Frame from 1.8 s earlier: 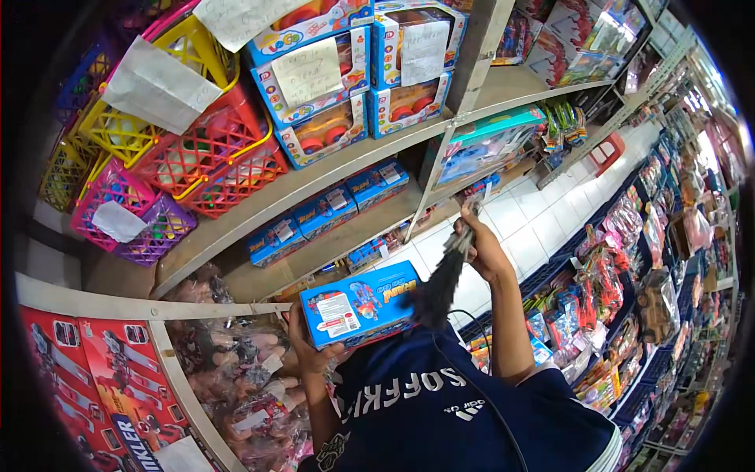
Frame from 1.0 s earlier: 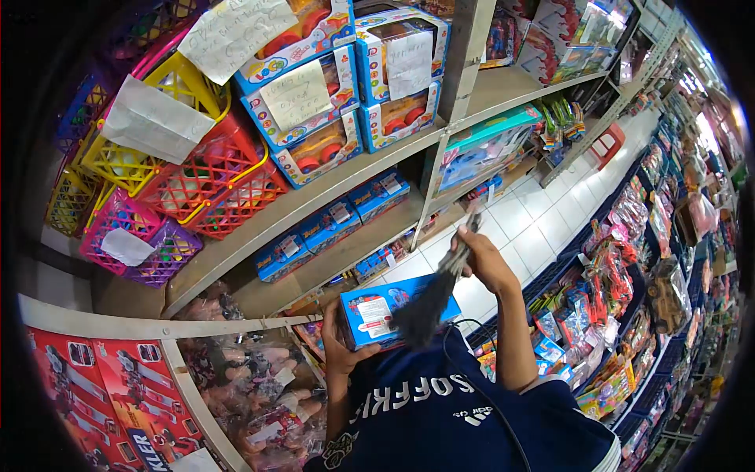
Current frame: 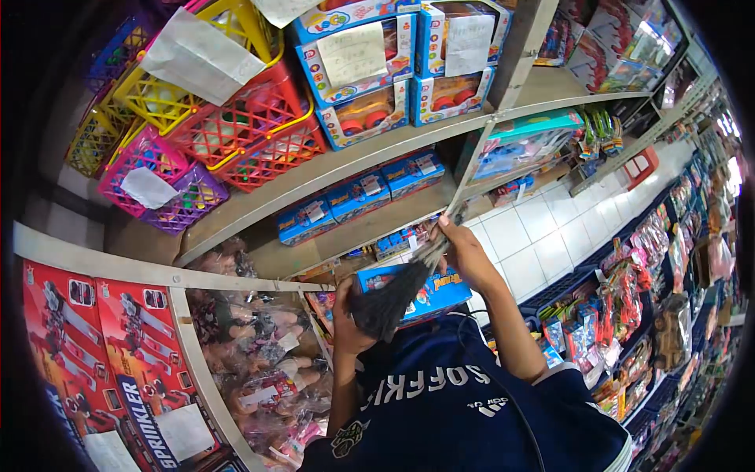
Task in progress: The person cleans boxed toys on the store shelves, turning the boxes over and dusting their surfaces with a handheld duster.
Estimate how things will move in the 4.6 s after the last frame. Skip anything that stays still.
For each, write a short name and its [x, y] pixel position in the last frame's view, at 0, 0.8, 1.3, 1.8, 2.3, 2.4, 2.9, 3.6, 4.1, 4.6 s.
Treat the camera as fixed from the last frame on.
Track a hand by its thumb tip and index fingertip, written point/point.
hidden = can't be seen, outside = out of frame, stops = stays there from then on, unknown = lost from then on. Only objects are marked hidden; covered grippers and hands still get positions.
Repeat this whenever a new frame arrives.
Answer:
blue toy box: [413, 290] [415, 294] [426, 297] [465, 290] [535, 276] [541, 275] [556, 262] [549, 263] [543, 263] [527, 265]
black feather duster: [407, 281] [424, 286] [434, 281] [530, 271] [565, 241] [575, 253] [591, 256] [584, 232] [568, 228] [554, 230]
left hand: [393, 328]/[356, 279] [398, 330]/[365, 281] [415, 329]/[380, 281] [456, 320]/[418, 275] [529, 305]/[493, 263] [537, 303]/[500, 261] [553, 286]/[518, 245] unknown
right hand: [446, 216]/[429, 240] [453, 227]/[443, 254] [476, 222]/[462, 245] [559, 221]/[548, 241] [595, 217]/[587, 229] [600, 218]/[592, 231] [615, 220]/[607, 231] [614, 214]/[604, 224] [599, 206]/[592, 217] [581, 197]/[578, 210]

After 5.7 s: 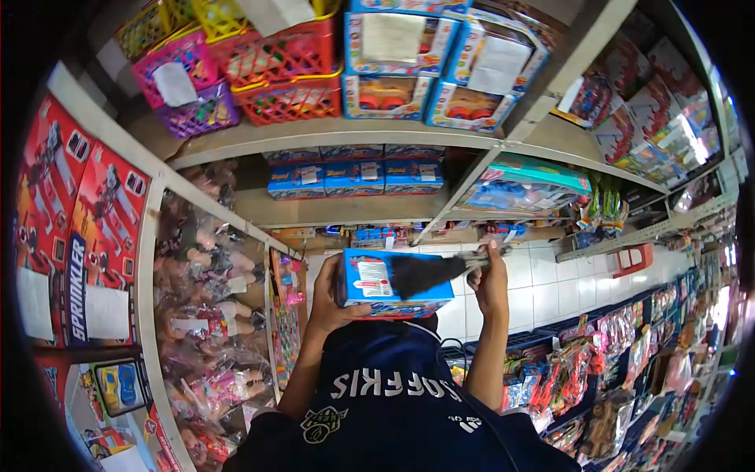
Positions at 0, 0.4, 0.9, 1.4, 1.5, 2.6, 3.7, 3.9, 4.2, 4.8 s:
blue toy box: [395, 283] [370, 295] [364, 293] [363, 294] [362, 296] [373, 296] [390, 299] [391, 298] [389, 301] [385, 300]
black feather duster: [439, 270] [372, 264] [374, 288] [376, 288] [383, 271] [383, 286] [393, 278] [391, 293] [392, 277] [387, 280]
left hand: [370, 307]/[350, 255] [357, 317]/[337, 265] [351, 320]/[330, 271] [348, 322]/[331, 272] [349, 321]/[333, 271] [359, 324]/[339, 273] [374, 323]/[359, 274] [375, 325]/[359, 278] [375, 326]/[360, 275] [369, 326]/[355, 276]
right hand: [495, 242]/[480, 253] [432, 234]/[417, 246] [424, 241]/[413, 258] [422, 242]/[413, 261] [436, 239]/[423, 255] [436, 244]/[423, 260] [447, 246]/[432, 259] stops

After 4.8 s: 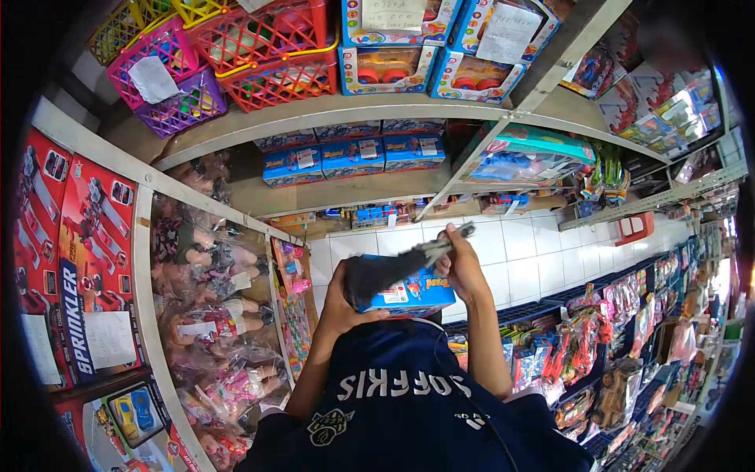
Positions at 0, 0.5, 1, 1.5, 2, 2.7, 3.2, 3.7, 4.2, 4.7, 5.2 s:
blue toy box: [401, 286] [393, 284] [388, 284] [377, 283] [380, 282] [379, 281] [375, 280] [363, 269] [364, 251] [357, 237] [343, 233]
black feather duster: [401, 264] [393, 266] [392, 263] [378, 273] [376, 270] [383, 271] [451, 262] [461, 255] [438, 248] [387, 278] [386, 278]
left hand: [387, 315]/[367, 262] [379, 312]/[357, 261] [372, 311]/[351, 258] [361, 311]/[337, 260] [371, 311]/[346, 259] [363, 310]/[333, 259] [341, 300]/[327, 251] [309, 286]/[314, 263] [310, 269]/[320, 252] [313, 260]/[329, 247] [305, 258]/[321, 243]
right hand: [457, 223]/[442, 240] [443, 227]/[432, 244] [444, 228]/[432, 246] [423, 226]/[412, 244] [425, 218]/[415, 239] [427, 220]/[417, 243] [497, 230]/[487, 247] [502, 237]/[491, 251] [445, 236]/[428, 254] [423, 243]/[415, 265] [425, 241]/[411, 260]

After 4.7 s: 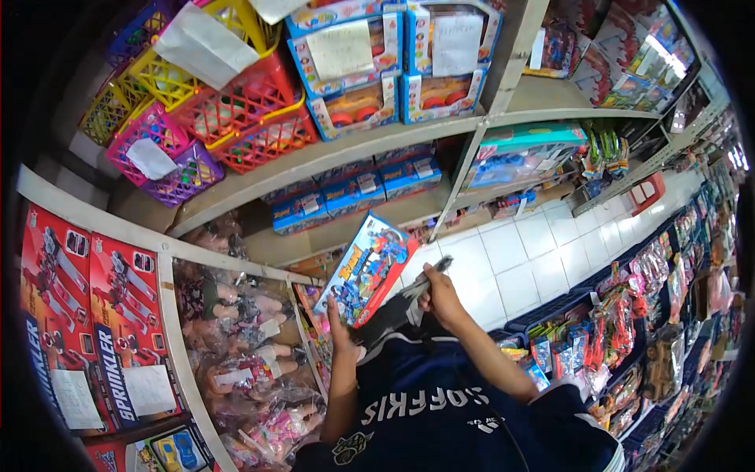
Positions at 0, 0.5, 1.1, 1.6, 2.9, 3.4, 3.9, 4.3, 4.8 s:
blue toy box: [367, 270] [353, 268] [348, 271] [358, 270] [357, 266] [358, 259] stops
black feather duster: [401, 303] [400, 304] [404, 268] [406, 258] [389, 286] [389, 266] [408, 248] [405, 250] [403, 268]
left hand: [329, 299]/[343, 284] [321, 298]/[335, 281] [316, 304]/[335, 282] [327, 300]/[346, 282] [327, 296]/[348, 280] [327, 290]/[348, 275] [327, 284]/[346, 268] stops
right hand: [429, 264]/[426, 286] [429, 262]/[421, 282] [450, 244]/[440, 259] [455, 246]/[444, 259] [430, 245]/[422, 264] [436, 241]/[428, 261] [457, 236]/[446, 254] [453, 241]/[441, 254] [447, 246]/[434, 259]

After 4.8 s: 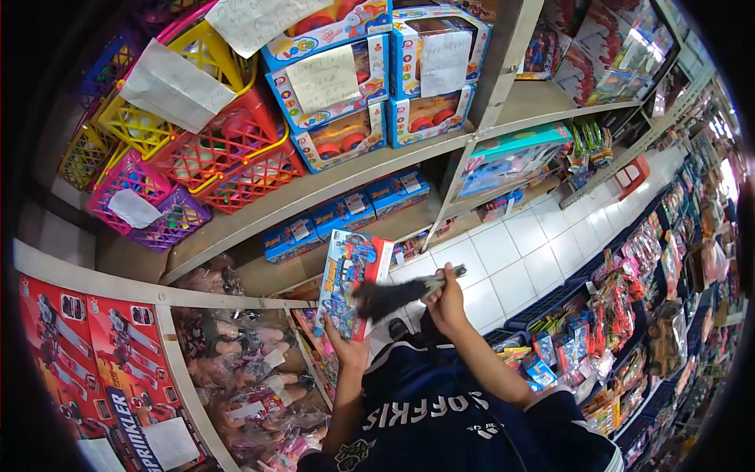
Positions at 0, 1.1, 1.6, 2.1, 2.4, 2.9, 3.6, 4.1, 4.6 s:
blue toy box: [354, 283] [349, 301] [343, 303] [349, 299] [363, 294] [412, 273] [451, 261] [452, 245] [455, 232]
black feather duster: [403, 293] [409, 301] [405, 295] [411, 312] [436, 255] [482, 237] [509, 233] [511, 223] [527, 213]
left hand: [324, 316]/[341, 297] [323, 336]/[346, 309] [321, 338]/[344, 312] [325, 332]/[352, 306] [335, 328]/[365, 301] [374, 307]/[409, 280] [417, 290]/[444, 269] [415, 273]/[441, 254] [418, 256]/[444, 240]
right hand: [445, 266]/[434, 280] [448, 261]/[443, 280] [444, 261]/[437, 277] [440, 266]/[433, 285] [488, 235]/[476, 252] [519, 221]/[511, 232] [540, 206]/[535, 215] [545, 195]/[540, 203] [563, 194]/[556, 202]

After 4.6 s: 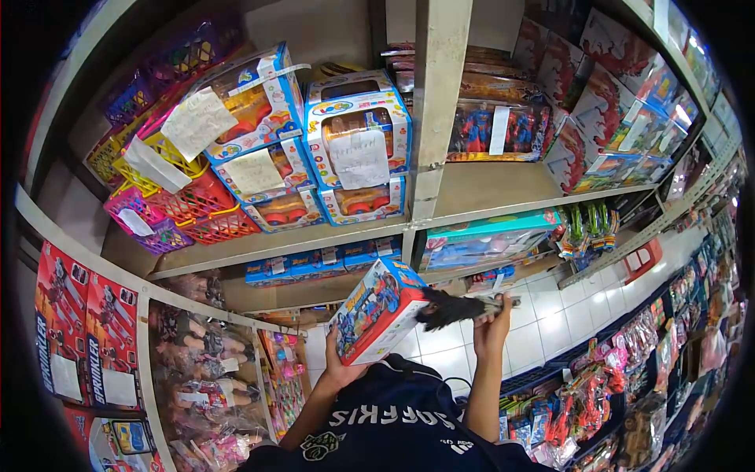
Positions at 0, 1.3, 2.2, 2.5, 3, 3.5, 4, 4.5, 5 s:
blue toy box: [377, 310] [363, 315] [381, 320] [383, 330] [370, 336] [360, 327] [315, 333] [293, 340] [272, 346]
black feather duster: [462, 307] [442, 300] [465, 302] [456, 312] [439, 317] [372, 346] [362, 326] [341, 355] [316, 375]
left hand: [331, 324]/[369, 314] [319, 333]/[357, 321] [333, 336]/[371, 325] [338, 345]/[373, 333] [326, 355]/[365, 342] [314, 351]/[352, 336] [286, 356]/[316, 344] [265, 362]/[290, 351] [247, 368]/[273, 357]
right hand: [510, 293]/[498, 300] [494, 277]/[484, 287] [508, 300]/[495, 312] [498, 303]/[488, 311] [484, 306]/[472, 315] [420, 316]/[409, 329] [408, 328]/[396, 341] [381, 353]/[371, 365] [348, 354]/[342, 368]

